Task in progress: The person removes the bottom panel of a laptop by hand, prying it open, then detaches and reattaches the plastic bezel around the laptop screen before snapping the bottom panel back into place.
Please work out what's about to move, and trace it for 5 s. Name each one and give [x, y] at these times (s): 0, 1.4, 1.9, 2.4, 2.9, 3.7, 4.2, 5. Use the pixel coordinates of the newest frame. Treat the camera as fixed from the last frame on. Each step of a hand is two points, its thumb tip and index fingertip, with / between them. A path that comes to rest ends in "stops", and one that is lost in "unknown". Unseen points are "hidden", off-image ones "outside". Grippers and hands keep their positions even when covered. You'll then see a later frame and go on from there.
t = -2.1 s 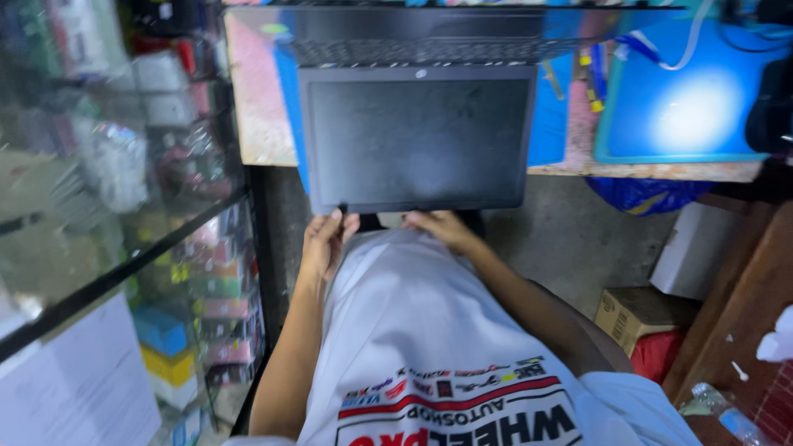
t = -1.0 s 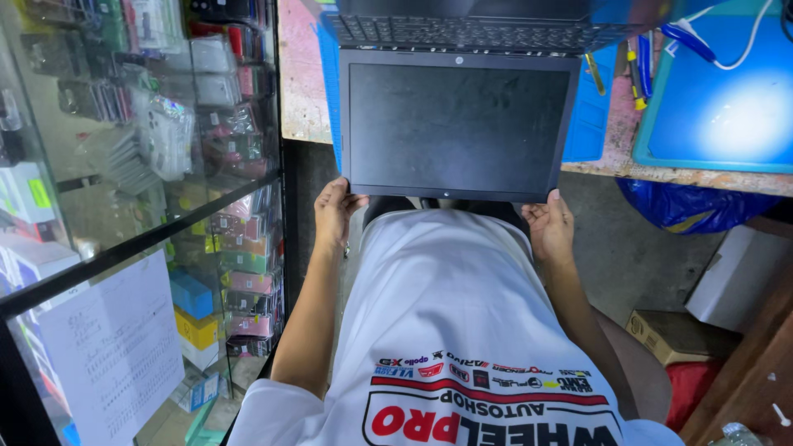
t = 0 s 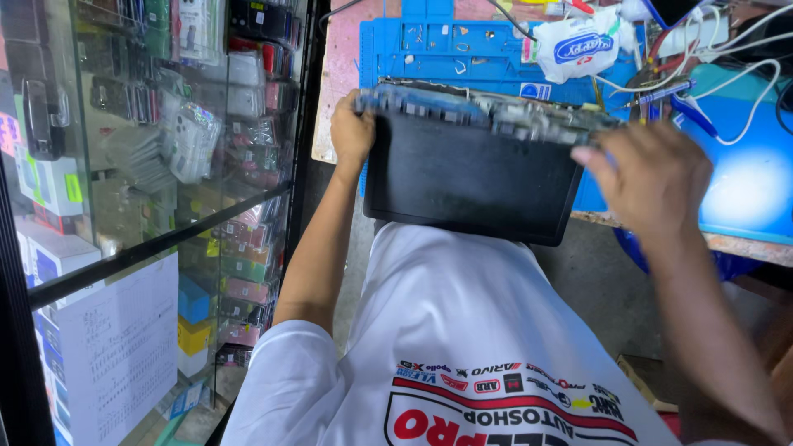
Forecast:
HP laptop with exposed internals: [475, 149] [484, 175] [487, 159] [492, 151] [472, 168] [462, 170] [469, 165] [469, 165]
left hand: [370, 106]/[369, 94] [386, 106]/[375, 116] [314, 127]/[308, 102] [332, 135]/[326, 107] [368, 118]/[361, 123] unknown
right hand: [574, 160]/[604, 148] [583, 177]/[576, 180] [627, 179]/[636, 156] [628, 159]/[647, 134] [553, 156]/[589, 147] [544, 166]/[584, 153] [584, 172]/[611, 152] [560, 101]/[559, 95]

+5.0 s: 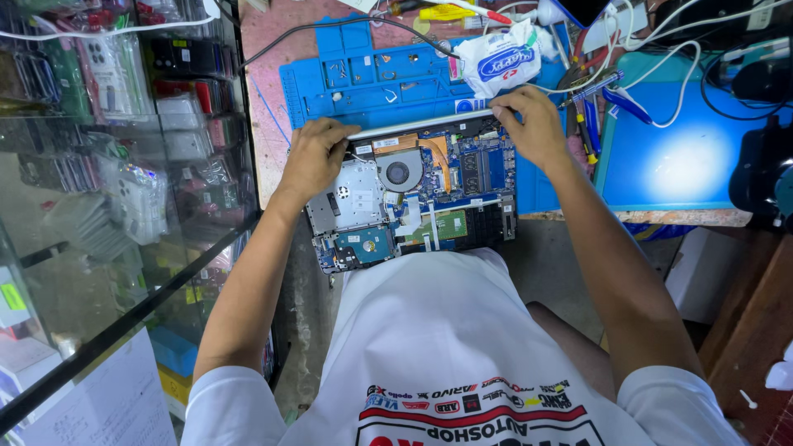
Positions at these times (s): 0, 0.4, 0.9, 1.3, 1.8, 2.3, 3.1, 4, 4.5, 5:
HP laptop with exposed internals: [415, 192] [421, 197] [417, 192] [421, 186] [429, 203] [436, 206] [452, 204] [431, 208] [427, 206] [439, 203]
long silver plastic hinge cover strip: [424, 123] [408, 131] [392, 128] [402, 131] [426, 186] [448, 209] [448, 221] [435, 223] [432, 220] [438, 225]
left hand: [344, 146]/[356, 131] [304, 147]/[316, 123] [305, 143]/[293, 137] [312, 148]/[299, 147] [314, 219]/[285, 201] [329, 240]/[295, 218] [333, 241]/[317, 223] [335, 247]/[330, 224] [358, 242]/[355, 214] [364, 244]/[363, 215]
right hand: [497, 113]/[496, 106] [501, 116]/[503, 110] [455, 118]/[455, 112] [450, 128]/[453, 119] [518, 183]/[516, 160] [521, 211]/[524, 180] [362, 242]/[356, 209] [404, 238]/[400, 208] [439, 231]/[436, 200] [517, 228]/[526, 179]

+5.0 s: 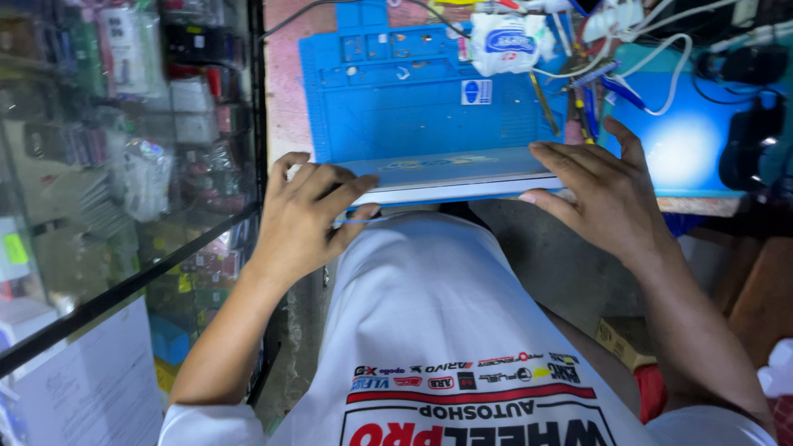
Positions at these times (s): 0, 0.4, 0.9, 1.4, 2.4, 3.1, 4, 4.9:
HP laptop with exposed internals: [446, 173] [465, 168] [446, 169] [430, 167] [435, 178] [418, 177] [423, 167] [410, 162]
long silver plastic hinge cover strip: [446, 192] [462, 181] [445, 185] [423, 180] [427, 191] [425, 189] [355, 162] [412, 182]
left hand: [373, 209]/[373, 179] [403, 199]/[405, 170] [401, 201]/[395, 165] [406, 191]/[403, 166] [472, 202]/[474, 165] [466, 199]/[486, 182] [351, 168]/[347, 131] [350, 192]/[347, 188]
right hand: [523, 198]/[533, 149] [550, 193]/[559, 144] [549, 190]/[553, 162] [545, 186]/[547, 162] [540, 199]/[544, 151] [535, 194]/[547, 154] [529, 173]/[548, 137] [523, 183]/[540, 138]

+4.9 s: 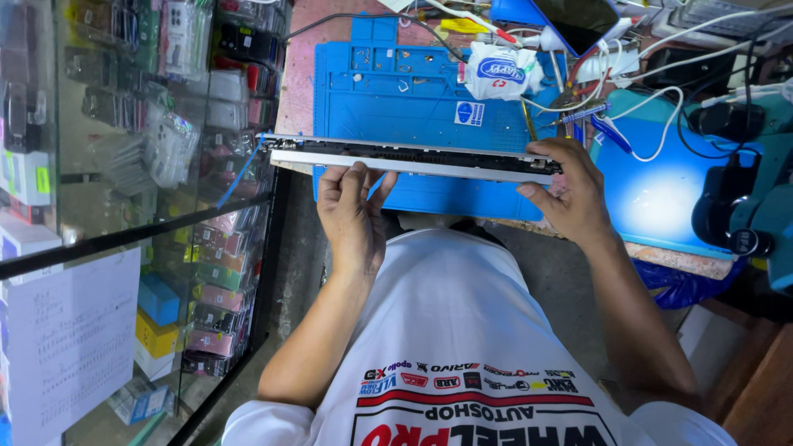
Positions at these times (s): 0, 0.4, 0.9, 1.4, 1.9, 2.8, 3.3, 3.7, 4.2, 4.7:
HP laptop with exposed internals: [415, 152] [416, 152] [415, 155] [414, 168] [432, 161] [419, 143] [413, 141] [408, 135] [403, 136] [397, 137]
long silver plastic hinge cover strip: [413, 166] [416, 165] [416, 166] [412, 161] [432, 160] [418, 142] [413, 141] [409, 132] [409, 128] [418, 109]
left hand: [355, 165]/[354, 163] [357, 167]/[355, 169] [355, 169]/[356, 172] [297, 166]/[241, 147] [315, 167]/[296, 142] [313, 155]/[300, 118] [311, 152]/[302, 130] [308, 148]/[294, 109] [313, 142]/[296, 110] [313, 142]/[294, 109]
right hand: [516, 187]/[535, 145] [517, 182]/[536, 145] [513, 183]/[527, 149] [521, 176]/[529, 153] [443, 174]/[456, 148] [360, 157]/[355, 123] [334, 151]/[335, 128] [365, 143]/[360, 115] [368, 133]/[372, 124] [379, 110]/[381, 100]

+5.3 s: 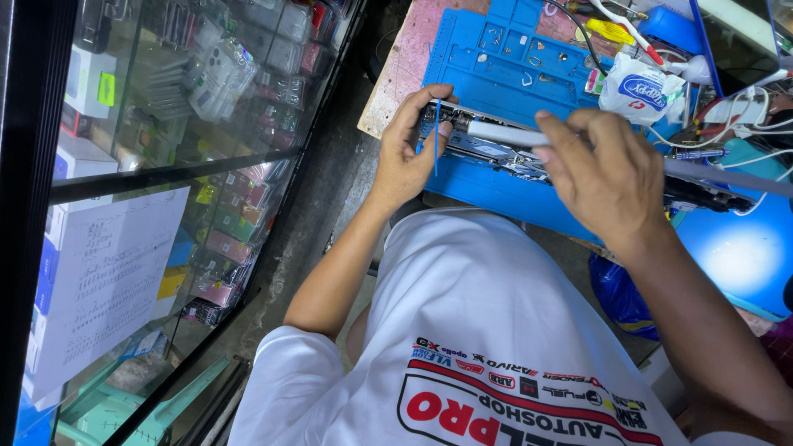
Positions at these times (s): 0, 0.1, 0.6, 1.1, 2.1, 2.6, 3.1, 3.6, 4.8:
HP laptop with exposed internals: [570, 161] [572, 161] [577, 160] [574, 163] [582, 163] [574, 160] [579, 169] [578, 178] [591, 178]
long silver plastic hinge cover strip: [626, 159] [621, 166] [633, 181] [637, 179] [598, 168] [588, 155] [580, 164] [578, 176] [586, 184]
left hand: [448, 125]/[446, 87] [445, 125]/[444, 86] [442, 123]/[446, 89] [439, 115]/[443, 72] [436, 120]/[442, 80] [454, 119]/[443, 88] [455, 130]/[446, 100] [546, 171]/[548, 147] [556, 183]/[576, 154]
right hand: [541, 147]/[545, 117] [532, 158]/[533, 123] [556, 163]/[559, 131] [562, 153]/[567, 124] [520, 153]/[510, 116] [519, 149]/[536, 109] [602, 188]/[618, 163] [589, 195]/[609, 166] [676, 236]/[688, 211]

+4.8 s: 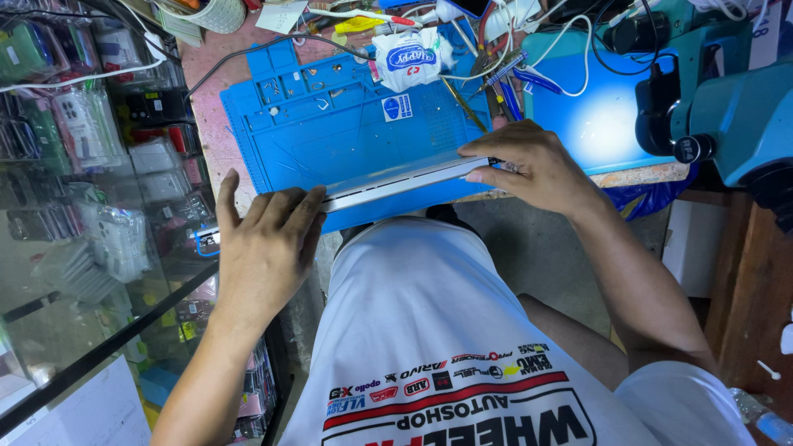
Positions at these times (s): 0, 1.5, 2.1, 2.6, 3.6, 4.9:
HP laptop with exposed internals: [359, 190] [342, 192] [344, 191] [355, 201] [349, 200] [350, 197]
left hand: [327, 218]/[323, 187] [368, 217]/[382, 194] [373, 213]/[385, 189] [379, 219]/[386, 204] [375, 212]/[389, 195] [353, 210]/[361, 191]
right hand: [472, 179]/[466, 153] [415, 188]/[420, 182] [414, 183]/[424, 172] [416, 195]/[413, 174] [420, 193]/[430, 181] [429, 182]/[433, 171]

